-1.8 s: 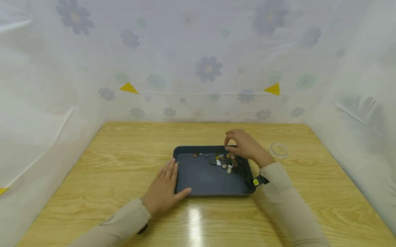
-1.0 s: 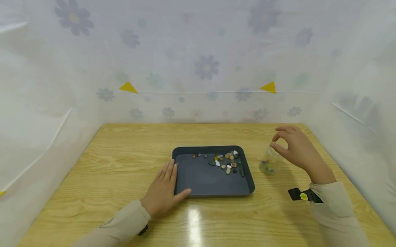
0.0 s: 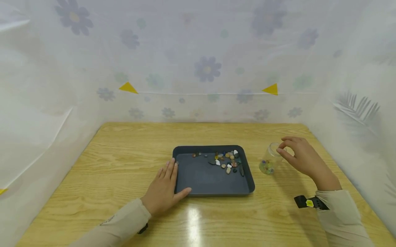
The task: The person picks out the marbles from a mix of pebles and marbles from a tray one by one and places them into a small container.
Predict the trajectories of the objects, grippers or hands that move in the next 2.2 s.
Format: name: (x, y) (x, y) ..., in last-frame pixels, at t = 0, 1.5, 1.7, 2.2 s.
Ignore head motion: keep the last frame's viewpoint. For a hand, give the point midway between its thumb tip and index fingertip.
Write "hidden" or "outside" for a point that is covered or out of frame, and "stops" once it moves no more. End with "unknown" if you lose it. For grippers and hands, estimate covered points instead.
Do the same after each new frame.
right hand: (280, 152) (274, 142) (265, 140) unknown

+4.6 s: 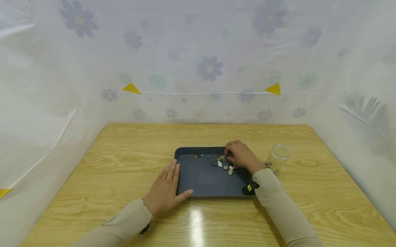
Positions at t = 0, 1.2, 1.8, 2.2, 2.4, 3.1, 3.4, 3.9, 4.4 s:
bluish glass marble: (226, 156) (259, 142) (279, 149) (280, 151) hidden hidden hidden hidden hidden
right hand: (228, 156) (260, 144) (281, 151) (282, 154) (282, 154) (282, 153) (281, 151) (262, 142) unknown

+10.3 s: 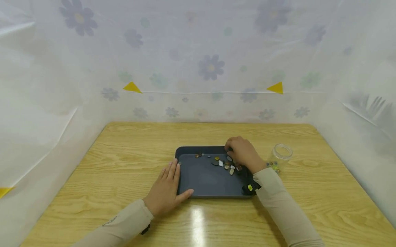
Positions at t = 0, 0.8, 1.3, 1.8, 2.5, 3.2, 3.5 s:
greenish glass marble: (227, 151) (261, 136) (278, 146) (281, 149) hidden hidden hidden
right hand: (228, 152) (261, 139) (280, 149) (283, 151) (282, 151) (273, 142) unknown

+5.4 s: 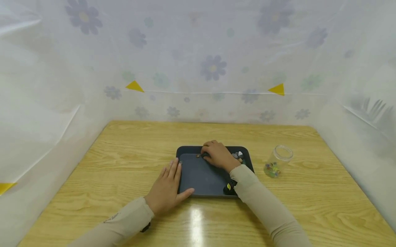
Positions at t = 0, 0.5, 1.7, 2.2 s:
dark glass marble: (202, 155) (202, 151) (282, 146) hidden
right hand: (204, 157) (204, 152) (284, 148) unknown

